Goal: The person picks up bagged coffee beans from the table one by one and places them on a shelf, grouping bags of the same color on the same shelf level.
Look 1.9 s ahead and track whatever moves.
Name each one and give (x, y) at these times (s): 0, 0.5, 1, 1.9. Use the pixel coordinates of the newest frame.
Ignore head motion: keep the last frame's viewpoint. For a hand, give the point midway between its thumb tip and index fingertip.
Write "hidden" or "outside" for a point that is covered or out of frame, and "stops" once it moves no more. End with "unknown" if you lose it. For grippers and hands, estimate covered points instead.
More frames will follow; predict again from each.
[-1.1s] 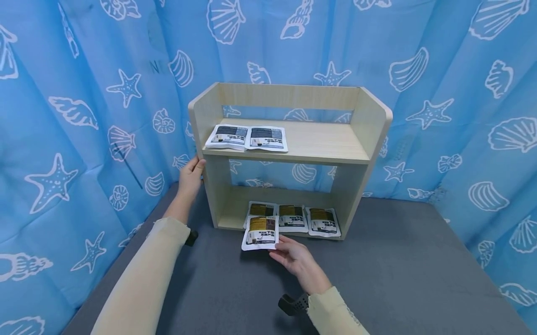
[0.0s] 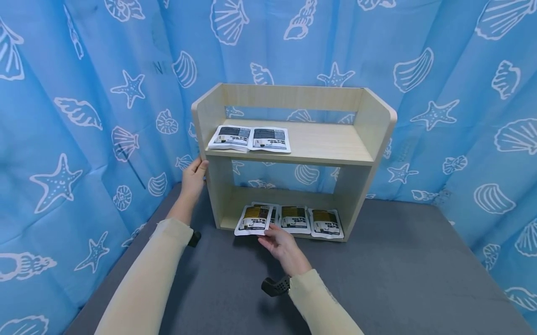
white and yellow coffee bag: (254, 220) (249, 219) (245, 216) (237, 214)
right hand: (272, 228) (266, 225) (261, 224) (251, 224)

